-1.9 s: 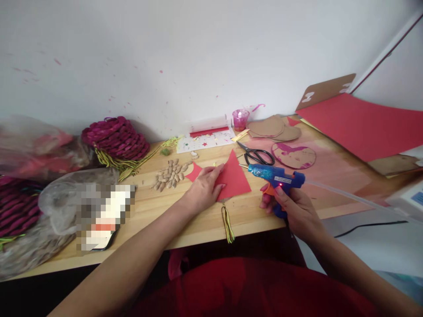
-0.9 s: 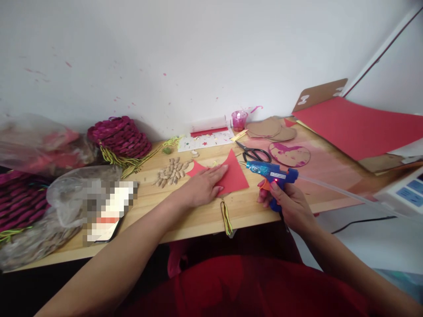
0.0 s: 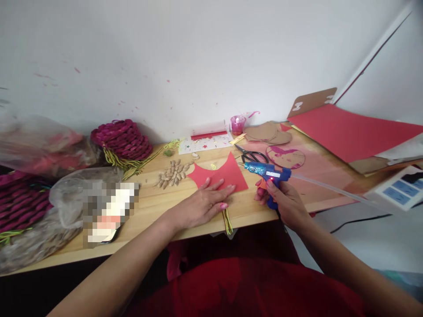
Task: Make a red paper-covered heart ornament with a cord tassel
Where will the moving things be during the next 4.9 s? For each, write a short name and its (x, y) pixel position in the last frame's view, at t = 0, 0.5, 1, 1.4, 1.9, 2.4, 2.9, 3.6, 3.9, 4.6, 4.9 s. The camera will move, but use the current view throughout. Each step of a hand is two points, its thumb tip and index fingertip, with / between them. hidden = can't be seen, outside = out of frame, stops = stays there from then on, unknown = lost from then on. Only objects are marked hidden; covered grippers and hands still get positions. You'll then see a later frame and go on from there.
blue hot glue gun: (270, 173) (274, 170) (262, 155) (253, 153) (249, 160) (243, 161) (242, 161) (243, 162) (243, 165) (250, 176) (252, 179)
left hand: (229, 210)/(240, 193) (230, 202)/(236, 199) (222, 172)/(233, 169) (220, 172)/(230, 166) (216, 175)/(220, 177) (214, 176)/(220, 177) (213, 176)/(219, 178) (214, 175)/(220, 177) stops
right hand: (265, 181)/(259, 187) (270, 176)/(263, 181) (263, 154)/(253, 164) (254, 152)/(242, 165) (248, 167)/(253, 175) (243, 168)/(250, 176) (242, 168)/(248, 174) (243, 169)/(251, 177) (244, 172)/(252, 182) (250, 183)/(260, 193) (251, 186)/(262, 197)

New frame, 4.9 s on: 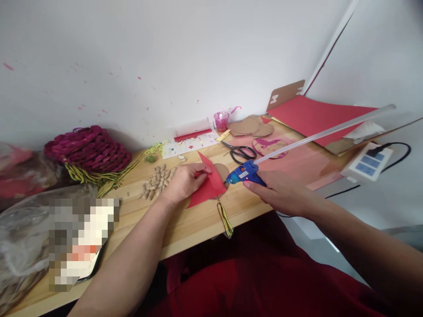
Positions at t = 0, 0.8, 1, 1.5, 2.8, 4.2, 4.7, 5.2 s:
blue hot glue gun: (245, 173) (274, 183) (273, 171) (267, 169) (267, 166) (258, 157) (252, 152) (245, 153)
left hand: (205, 174)/(211, 173) (219, 184)/(224, 174) (219, 188)/(223, 174) (222, 201)/(230, 182) (216, 182)/(218, 162) (220, 175)/(216, 180) (221, 174)/(232, 167) (214, 175)/(219, 176)
right hand: (245, 181)/(257, 190) (272, 190)/(270, 201) (271, 179)/(264, 189) (265, 175)/(259, 184) (266, 171)/(261, 182) (258, 157)/(250, 162) (253, 154)/(240, 159) (243, 158)/(246, 166)

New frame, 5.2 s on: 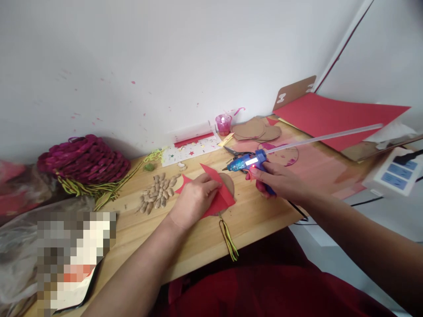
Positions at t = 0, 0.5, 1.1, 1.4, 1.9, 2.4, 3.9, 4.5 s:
blue hot glue gun: (251, 163) (241, 164) (240, 164) (242, 165) (245, 165) (249, 167) (257, 186) (258, 194)
right hand: (249, 168)/(252, 178) (242, 172)/(251, 178) (241, 172)/(247, 174) (242, 172)/(249, 175) (245, 173)/(253, 178) (249, 175)/(257, 182) (257, 194)/(269, 203) (258, 204)/(270, 212)

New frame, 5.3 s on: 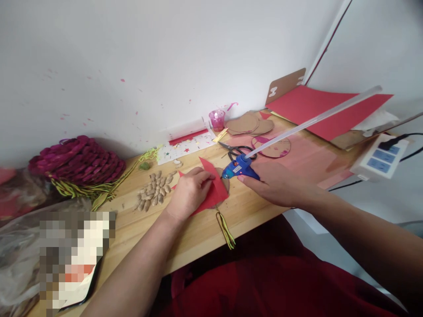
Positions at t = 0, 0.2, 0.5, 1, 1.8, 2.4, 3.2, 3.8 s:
blue hot glue gun: (240, 168) (241, 167) (273, 158) (280, 161) (278, 168) stops
left hand: (209, 179)/(215, 180) (209, 180)/(216, 178) (213, 181)/(218, 171) (226, 198)/(228, 176) (226, 199)/(232, 184) (238, 205)/(236, 177) (235, 172)/(239, 160) (252, 184)/(239, 155)
right hand: (239, 175)/(246, 177) (242, 172)/(251, 177) (267, 164)/(265, 177) (276, 166)/(270, 178) (273, 175)/(266, 183) (273, 176)/(268, 186) stops

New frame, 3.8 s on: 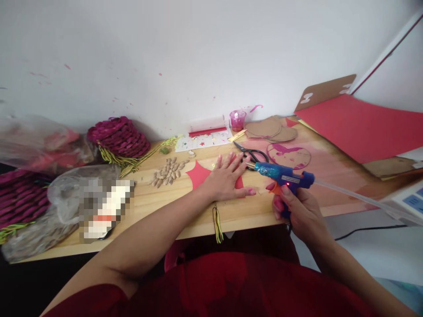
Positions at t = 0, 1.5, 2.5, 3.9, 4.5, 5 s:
blue hot glue gun: (286, 178) (289, 178) (264, 161) (244, 173) (251, 153) (234, 161)
red paper and cardboard heart ornament with tassel: (217, 181) (217, 184) (213, 188) (210, 196) (210, 191) (205, 196)
left hand: (255, 189)/(250, 157) (232, 197)/(238, 174) (221, 227)/(225, 220) (194, 202)/(194, 193) (195, 196)/(203, 194) (201, 186)/(216, 175)
right hand: (279, 185)/(273, 194) (283, 185)/(274, 191) (261, 167)/(253, 172) (241, 178)/(229, 178) (248, 153)/(240, 156) (233, 161)/(218, 177)

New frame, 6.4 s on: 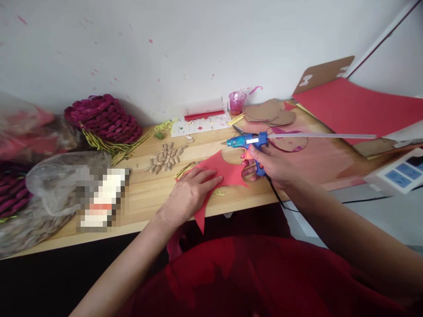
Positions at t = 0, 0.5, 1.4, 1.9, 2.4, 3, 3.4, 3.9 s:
blue hot glue gun: (251, 143) (247, 143) (240, 146) (241, 149) (223, 151) (220, 152) stops
red paper and cardboard heart ornament with tassel: (217, 173) (215, 174) (205, 180) (205, 184) stops
left hand: (210, 186)/(224, 174) (206, 188)/(226, 182) (201, 174)/(217, 156) (194, 177)/(206, 175) (194, 180)/(204, 178) (199, 184)/(198, 180) stops
right hand: (246, 145)/(244, 154) (243, 147)/(239, 150) (239, 147)/(229, 158) (239, 156)/(242, 165) (222, 158)/(233, 168) (219, 159)/(230, 167) stops

